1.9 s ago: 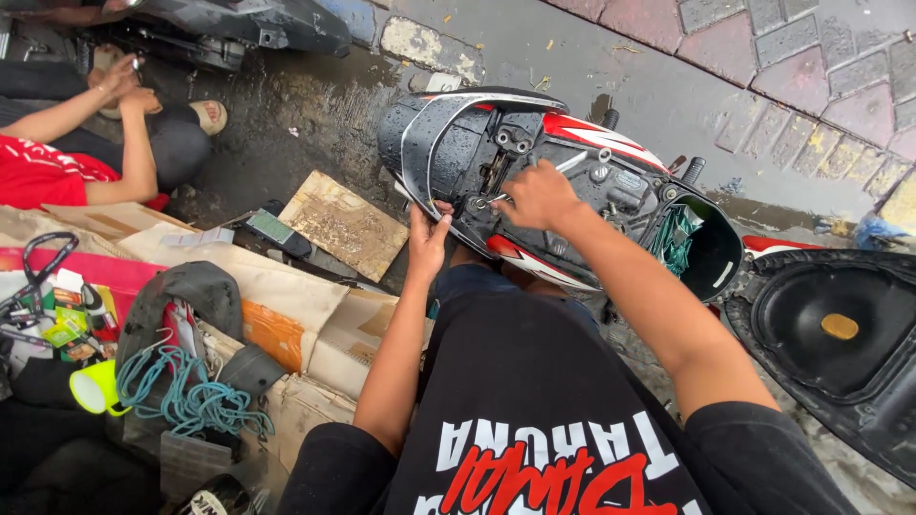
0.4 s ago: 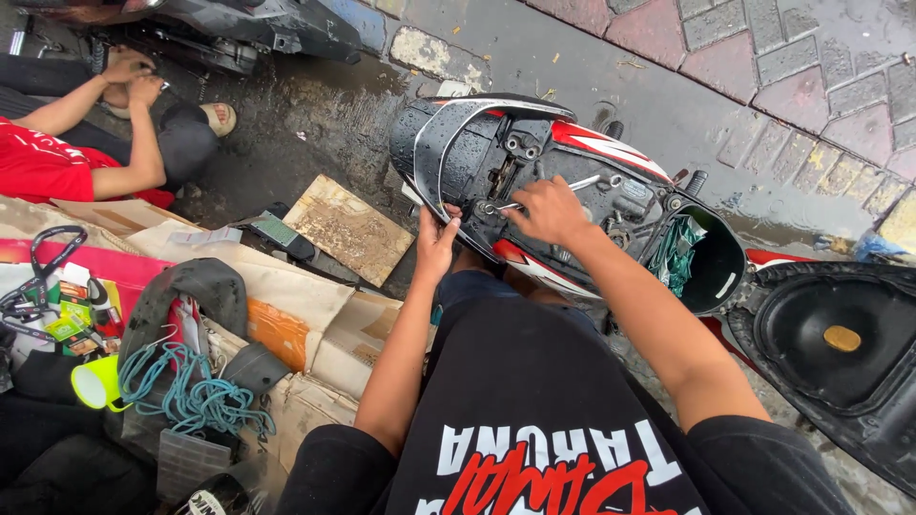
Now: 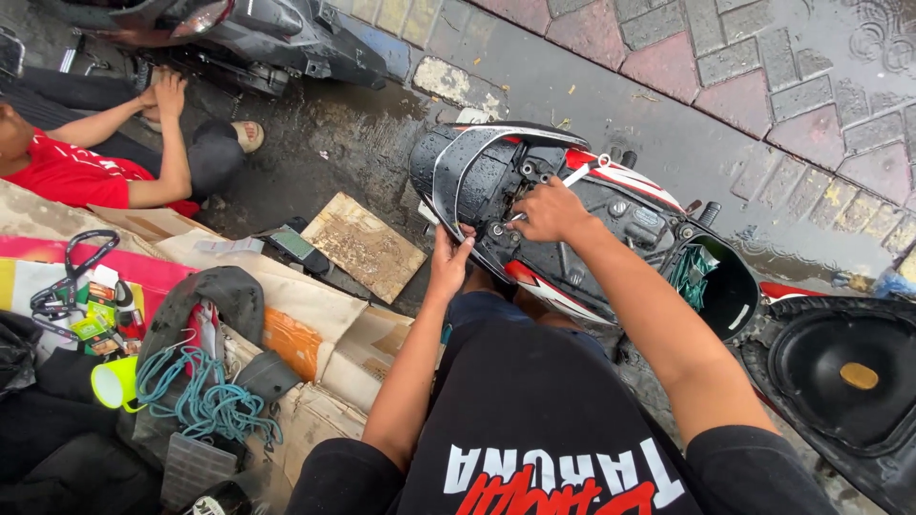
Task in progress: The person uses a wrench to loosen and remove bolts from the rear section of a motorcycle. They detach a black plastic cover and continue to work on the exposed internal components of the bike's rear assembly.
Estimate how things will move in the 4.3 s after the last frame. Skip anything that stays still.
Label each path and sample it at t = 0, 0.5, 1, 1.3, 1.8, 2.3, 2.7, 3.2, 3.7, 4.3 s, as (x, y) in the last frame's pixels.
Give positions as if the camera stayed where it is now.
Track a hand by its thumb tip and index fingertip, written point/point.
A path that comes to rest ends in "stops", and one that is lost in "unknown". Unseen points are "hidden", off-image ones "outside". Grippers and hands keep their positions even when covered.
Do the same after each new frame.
silver double-ended ring wrench: (551, 193) (510, 280) (562, 213) (565, 200) (558, 195) (557, 208) (503, 285) (558, 204) (533, 177) (515, 272)
right hand: (510, 225)/(519, 216) (498, 250)/(490, 276) (522, 225)/(532, 220) (521, 222)/(530, 213) (516, 229)/(527, 219) (515, 231)/(525, 228) (485, 256)/(481, 276) (513, 231)/(530, 224) (502, 227)/(518, 213) (492, 246)/(492, 264)

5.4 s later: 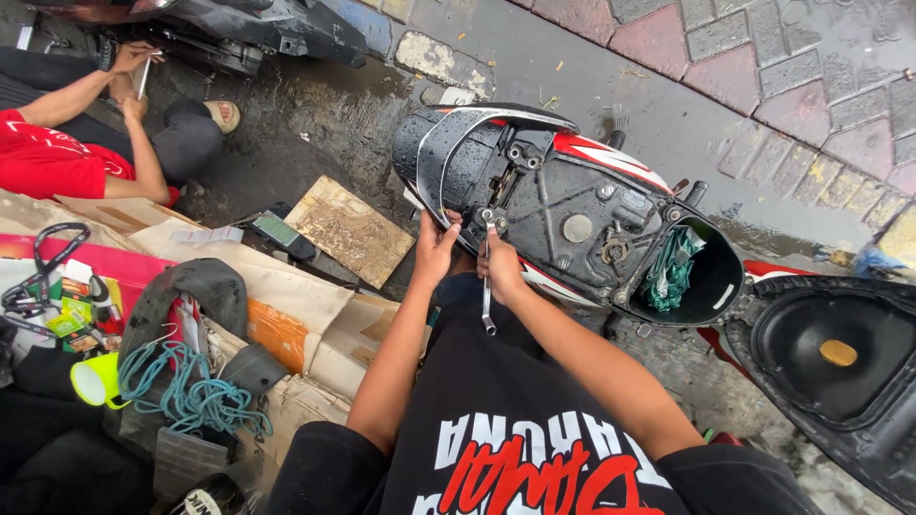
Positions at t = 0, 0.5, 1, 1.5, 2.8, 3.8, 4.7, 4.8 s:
silver double-ended ring wrench: (488, 275) (561, 193) (660, 249) (635, 241) (571, 171) (568, 182) (561, 180) (559, 180)
left hand: (456, 225)/(447, 214) (456, 224)/(448, 214) (442, 219)/(417, 204) (475, 129)/(472, 93) (510, 210)/(528, 166) (453, 157)/(466, 103) stops
right hand: (492, 228)/(479, 252) (520, 201)/(530, 197) (635, 234)/(649, 245) (619, 230)/(623, 239) (551, 169)/(552, 162) (544, 170)/(542, 167) (530, 174)/(538, 166) (527, 176)/(537, 174)

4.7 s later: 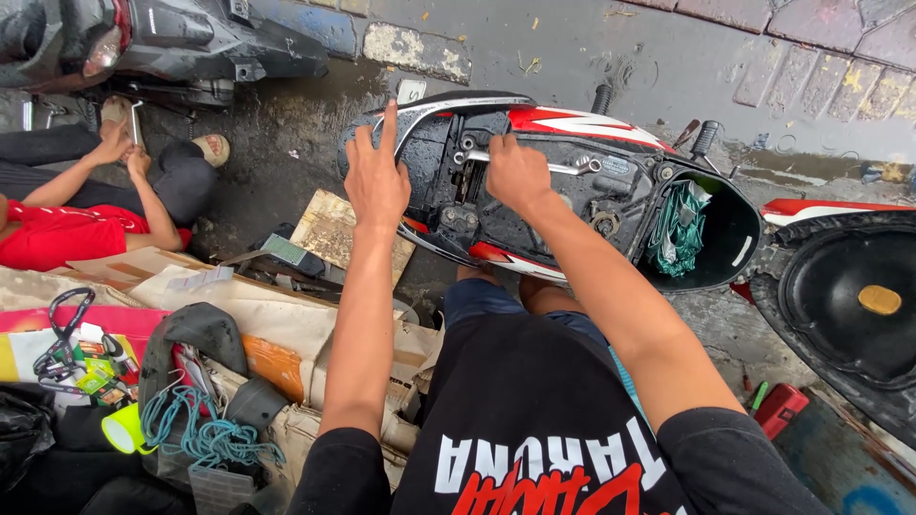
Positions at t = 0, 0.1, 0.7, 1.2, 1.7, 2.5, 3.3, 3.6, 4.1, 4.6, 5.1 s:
silver double-ended ring wrench: (527, 162) (526, 162) (530, 160) (525, 161) (530, 164) (639, 233) (541, 165) (511, 153) (502, 144) stops
left hand: (395, 163)/(389, 105) (396, 164)/(389, 105) (395, 163)/(388, 105) (396, 162)/(388, 106) (397, 163)/(388, 108) (472, 206)/(469, 176) (452, 190)/(449, 168) (415, 183)/(413, 159) (361, 177)/(351, 154) stops
right hand: (492, 161)/(499, 151) (491, 163)/(501, 159) (493, 164)/(505, 162) (490, 161)/(500, 151) (491, 165)/(505, 161) (616, 224)/(625, 222) (511, 168)/(517, 158) (479, 149)/(474, 141) (471, 147)/(474, 150) (469, 153)/(471, 143) (473, 157)/(468, 147)

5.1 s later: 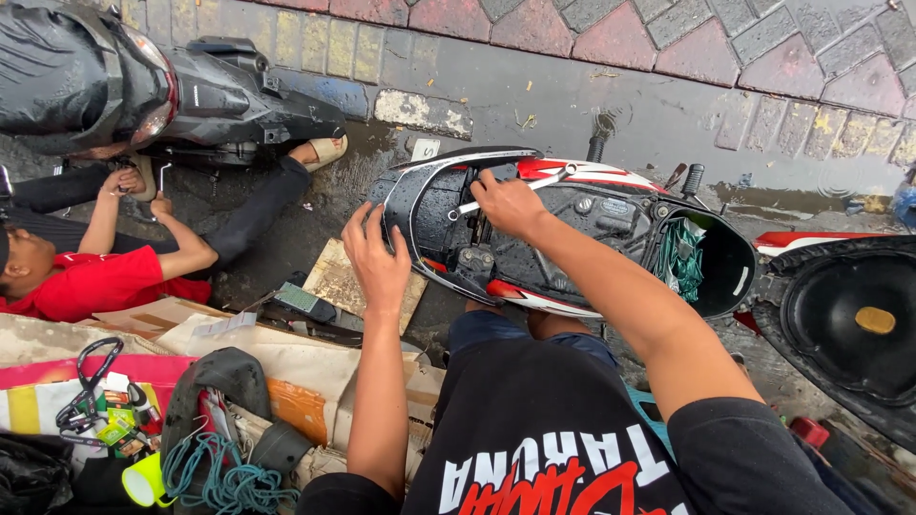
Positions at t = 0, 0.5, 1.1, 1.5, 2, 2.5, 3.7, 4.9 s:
silver double-ended ring wrench: (512, 192) (512, 188) (514, 189) (514, 194) (529, 219) (550, 264) (502, 310) (492, 313)
left hand: (391, 228)/(383, 207) (396, 234)/(379, 210) (405, 237)/(377, 212) (412, 240)/(380, 214) (413, 242)/(369, 218) (452, 268)/(446, 249) (442, 269)/(434, 251) (435, 278)/(417, 259)
right hand: (488, 203)/(483, 194) (490, 202)/(484, 188) (493, 204)/(480, 182) (491, 203)/(481, 188) (505, 220)/(507, 210) (512, 266)/(515, 262) (500, 287)/(487, 301) (494, 280)/(482, 294)

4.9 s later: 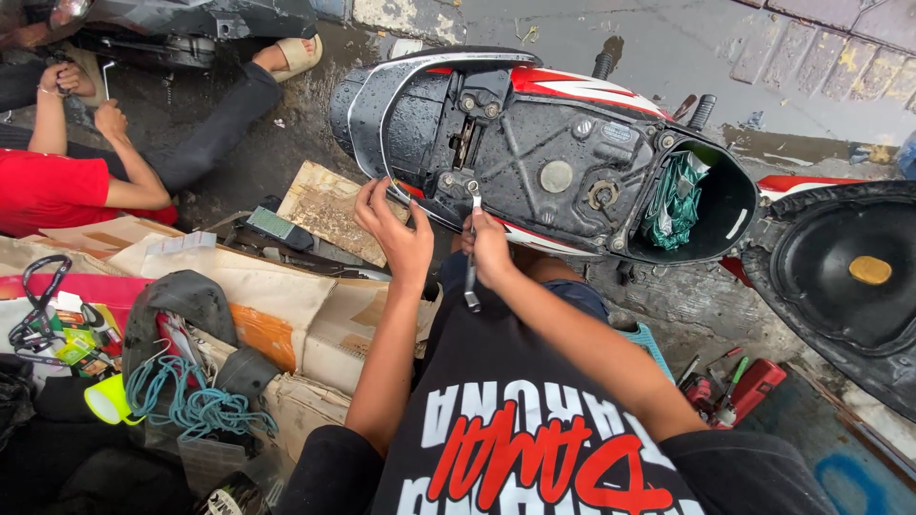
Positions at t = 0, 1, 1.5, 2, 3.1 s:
silver double-ended ring wrench: (474, 246) (500, 123) (463, 247) (517, 154) (484, 226)
left hand: (411, 204)/(389, 180) (405, 202)/(365, 193) (411, 197)/(372, 187) (407, 200)/(373, 186) (405, 196)/(382, 182)
right hand: (477, 210)/(464, 225) (465, 168)/(472, 159) (455, 214)/(446, 223) (467, 180)/(480, 173) (464, 208)/(464, 222)

